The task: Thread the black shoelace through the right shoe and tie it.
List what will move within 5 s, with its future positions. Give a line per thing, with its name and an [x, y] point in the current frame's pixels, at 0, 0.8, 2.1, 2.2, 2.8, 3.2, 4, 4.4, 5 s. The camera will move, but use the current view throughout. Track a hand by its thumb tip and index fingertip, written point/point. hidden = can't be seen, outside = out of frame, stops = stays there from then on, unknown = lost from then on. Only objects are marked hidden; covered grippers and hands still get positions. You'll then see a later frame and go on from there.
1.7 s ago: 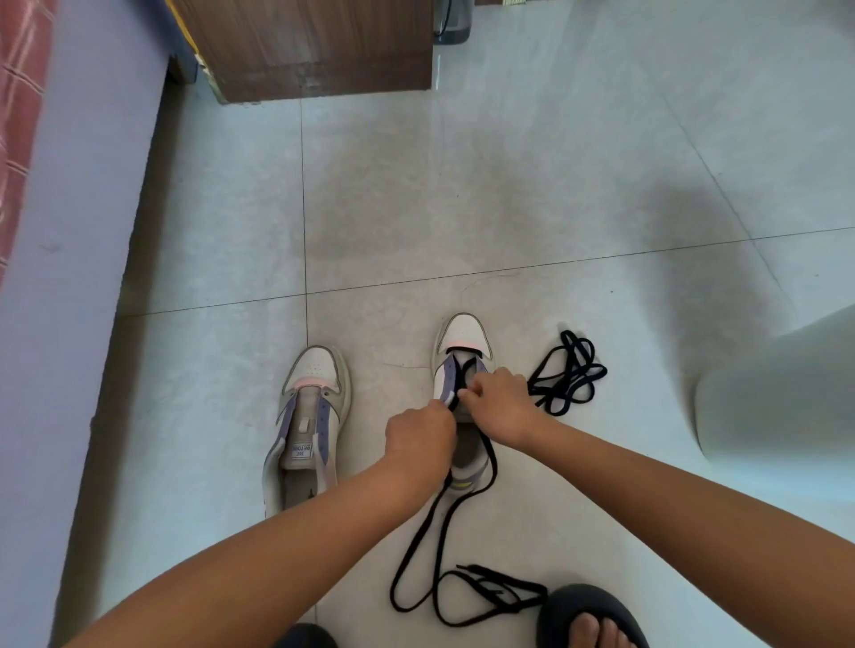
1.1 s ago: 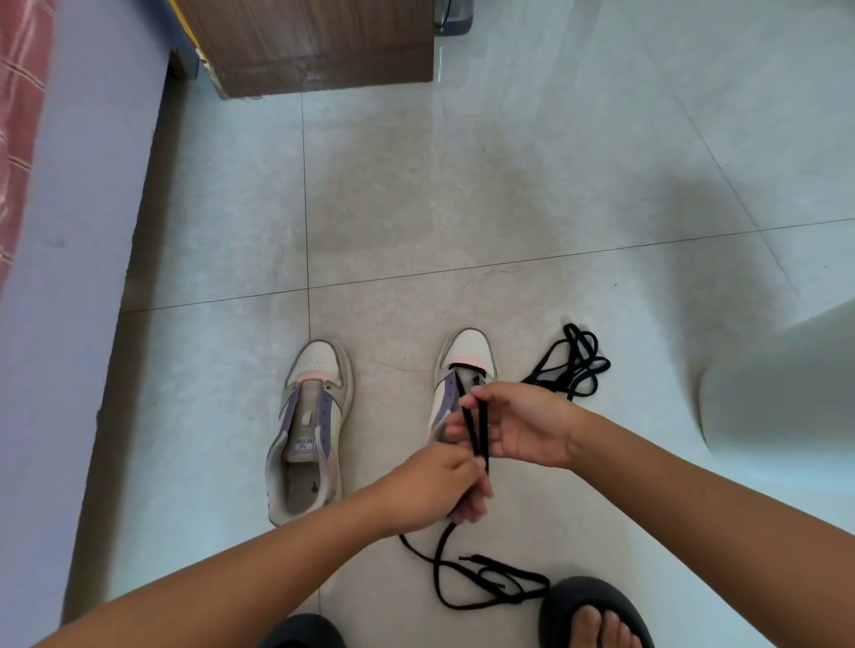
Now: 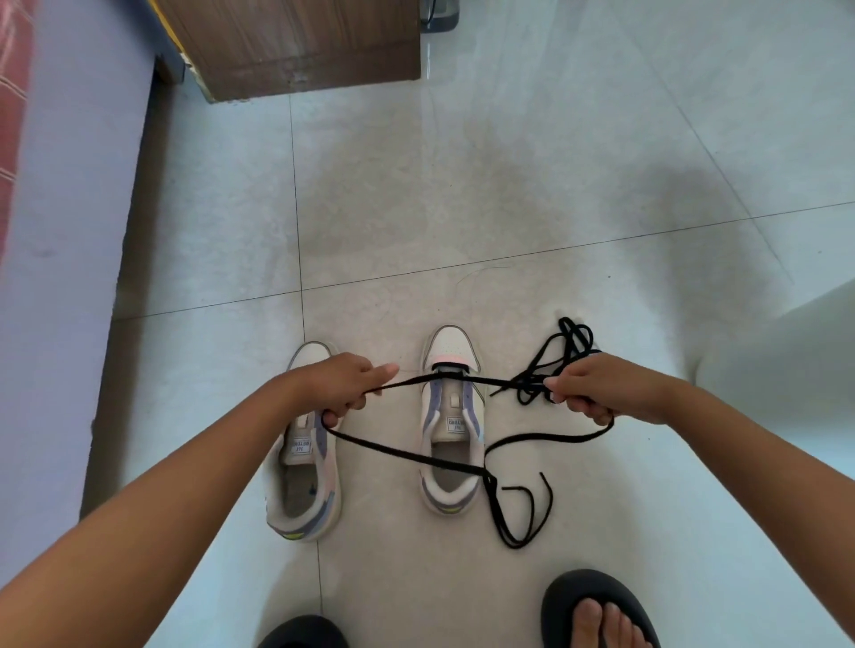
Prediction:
black shoelace: [461, 465] [457, 471] [459, 360] [461, 349] hidden hidden [457, 352] stops
left hand: [400, 373]/[380, 395] [429, 368]/[423, 391] [423, 234]/[430, 273] [417, 196]/[431, 238] unknown
right hand: [545, 380]/[557, 402] [487, 378]/[487, 381] [605, 230]/[606, 281] [688, 170]/[666, 234] unknown

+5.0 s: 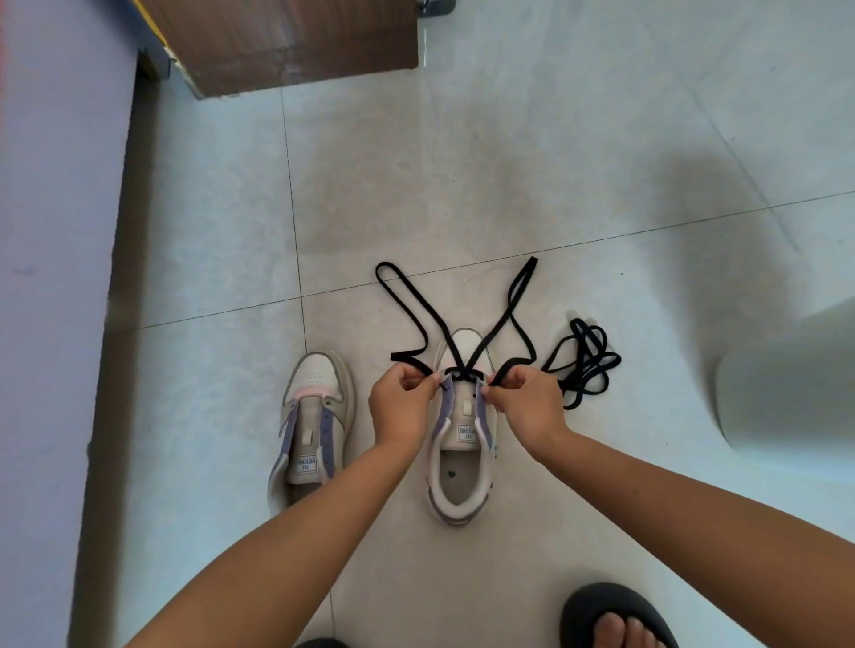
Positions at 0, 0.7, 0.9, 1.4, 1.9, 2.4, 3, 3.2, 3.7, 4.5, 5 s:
white and purple sneaker: [462, 428] [462, 428] [462, 430] [467, 439] [463, 442] [469, 434] [451, 386] [462, 391] [459, 397] [448, 383] [441, 384]
black shoelace: [464, 366] [467, 367] [465, 367] [469, 375] [463, 367] [480, 371] [455, 389] [464, 386] [463, 397] [455, 396] [437, 401]
left hand: [437, 373]/[434, 379] [443, 381]/[437, 391] [448, 381]/[445, 387] [451, 406]/[451, 396] [445, 400]/[448, 407] [443, 415]/[428, 427] [426, 388]/[416, 396] [429, 397]/[421, 400] [427, 403]/[421, 404] [418, 393]/[412, 393] [416, 399]/[410, 402]
right hand: [484, 390]/[489, 390] [488, 390]/[502, 387] [485, 387]/[497, 388] [486, 404]/[478, 393] [472, 436]/[473, 415] [473, 412]/[473, 407] [475, 466]/[478, 458] [459, 360]/[466, 369] [457, 380]/[468, 388] [447, 354]/[449, 352] [445, 419]/[450, 428]

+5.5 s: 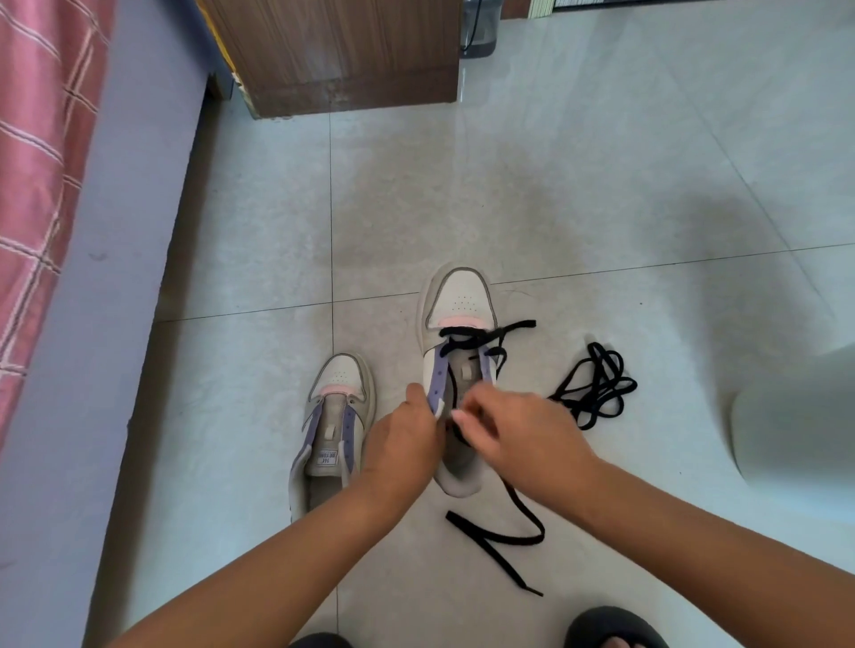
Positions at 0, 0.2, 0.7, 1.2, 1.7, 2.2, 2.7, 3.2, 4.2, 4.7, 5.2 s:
white and purple sneaker: [461, 375] [460, 380] [456, 398] [463, 428] [468, 439] [488, 412] [495, 401] [490, 428] [517, 356] [513, 371] [509, 376]
black shoelace: [457, 394] [468, 408] [468, 420] [478, 433] [491, 473] [484, 396] [478, 434] [467, 468] [511, 447] [512, 448] [521, 386]
left hand: [435, 401]/[420, 397] [438, 415]/[418, 405] [430, 410]/[419, 415] [442, 432]/[430, 438] [473, 394]/[470, 391] [448, 422]/[444, 429] [457, 442]/[449, 445] [492, 377]/[481, 382] [517, 361]/[507, 372] [518, 346]/[514, 355] [516, 402]/[507, 415]
right hand: [453, 404]/[461, 405] [500, 345]/[498, 334] [484, 364]/[487, 363] [484, 399]/[473, 384] [480, 415]/[484, 409] [515, 395]/[517, 383] [511, 397]/[518, 392] [507, 394]/[516, 394] [532, 353]/[542, 357] [528, 361]/[541, 366] [544, 354]/[552, 357]

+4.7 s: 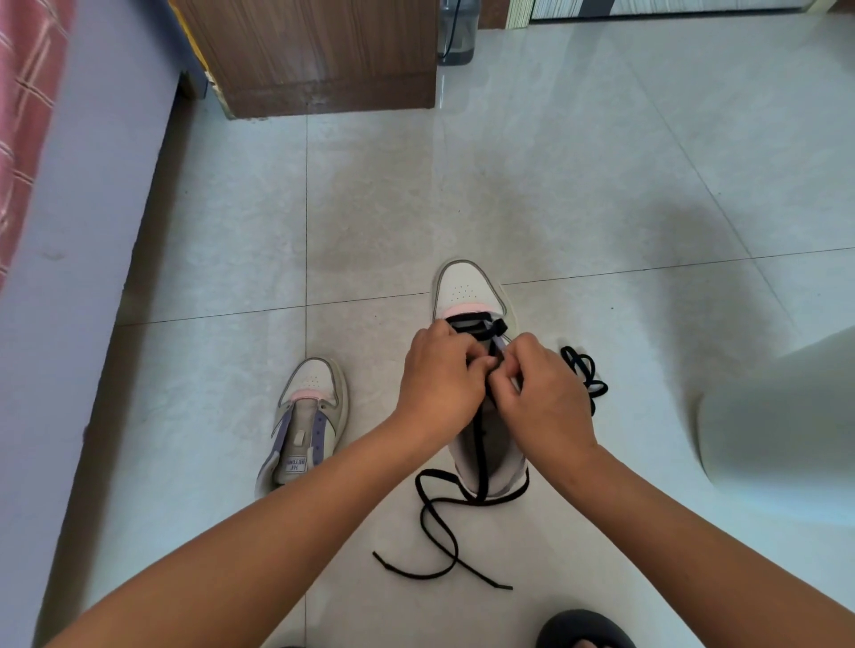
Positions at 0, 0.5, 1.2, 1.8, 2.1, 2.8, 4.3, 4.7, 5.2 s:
white and purple sneaker: [481, 374] [489, 378] [518, 373] hidden [459, 332] [454, 444] [472, 424] stops
black shoelace: [481, 452] [488, 389] [498, 401] [475, 355] [470, 362] [445, 413] [454, 400] [479, 373] [486, 349]
left hand: [487, 350]/[484, 359] [483, 405]/[474, 419] [484, 434]/[478, 446] [470, 360]/[448, 348] [457, 370]/[441, 359] [412, 402]/[420, 426] [437, 387]/[424, 412] [356, 299]/[351, 331] [492, 416]/[487, 434]
right hand: [497, 364]/[509, 369] [512, 358]/[518, 360] [527, 363]/[532, 371] [537, 358]/[525, 390] [506, 375]/[511, 388] [466, 426]/[475, 422] [493, 392]/[498, 408] [557, 336]/[570, 359] [500, 345]/[505, 367]

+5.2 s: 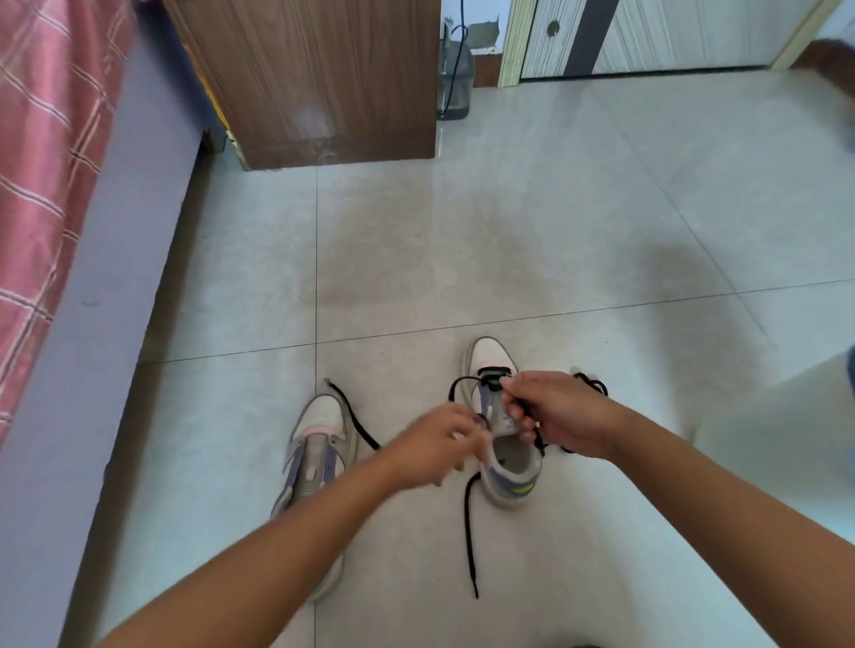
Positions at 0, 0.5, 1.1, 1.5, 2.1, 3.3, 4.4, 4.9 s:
white and purple sneaker: [502, 425] [496, 406] [574, 490] [556, 572] [632, 524] stops
black shoelace: [489, 385] [513, 378] [587, 452] [563, 529] [610, 462] [590, 452] [600, 469] [584, 464]
left hand: [496, 448]/[491, 466] [458, 488]/[463, 474] [549, 587]/[531, 586] outside [566, 544]/[560, 562] [349, 373]/[349, 398] [417, 290]/[408, 307] [382, 285]/[376, 303]
right hand: [502, 381]/[507, 402] [574, 349]/[576, 369] outside/[819, 607] [743, 538]/[739, 567] [709, 530]/[702, 554] [731, 636]/[723, 616] [600, 481]/[602, 488] [609, 473]/[609, 483]

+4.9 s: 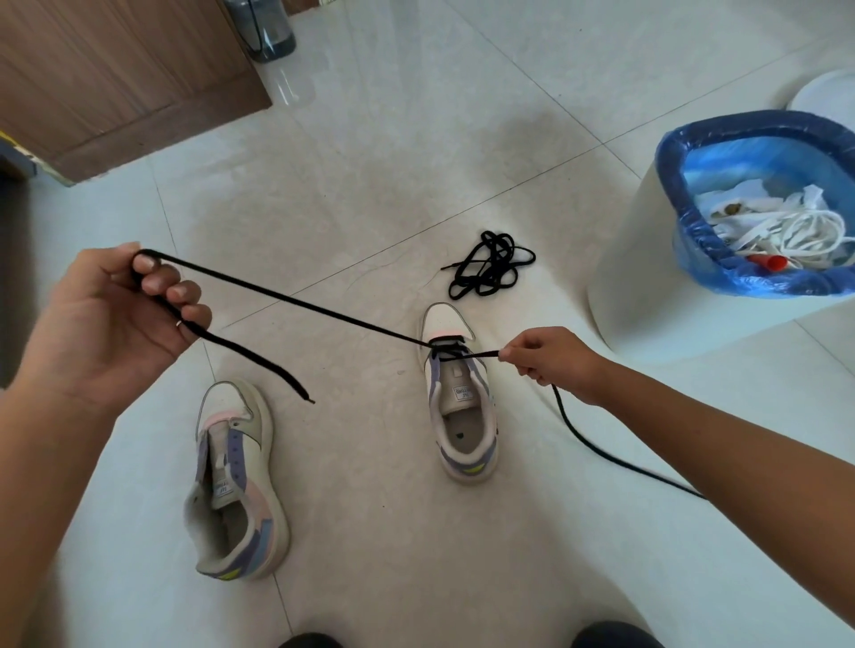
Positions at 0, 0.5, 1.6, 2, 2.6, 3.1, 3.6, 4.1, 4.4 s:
black shoelace: [448, 350] [435, 351] [419, 336] [437, 351] [458, 356] [446, 353] [432, 350] [450, 355] [443, 358]
left hand: [133, 240]/[131, 262] [160, 254]/[156, 275] [158, 249]/[154, 271] [165, 270]/[156, 291] [196, 396]/[189, 416] [219, 346]/[229, 363] [280, 381]/[289, 402] [388, 404]/[399, 407] [429, 368]/[425, 368]
right hand: [498, 352]/[502, 361] [453, 358]/[451, 358] [481, 379]/[470, 367] [461, 348]/[487, 364] [493, 360]/[500, 391] [447, 346]/[440, 325] [401, 273]/[391, 261] [453, 337]/[461, 346] [461, 372]/[456, 379]

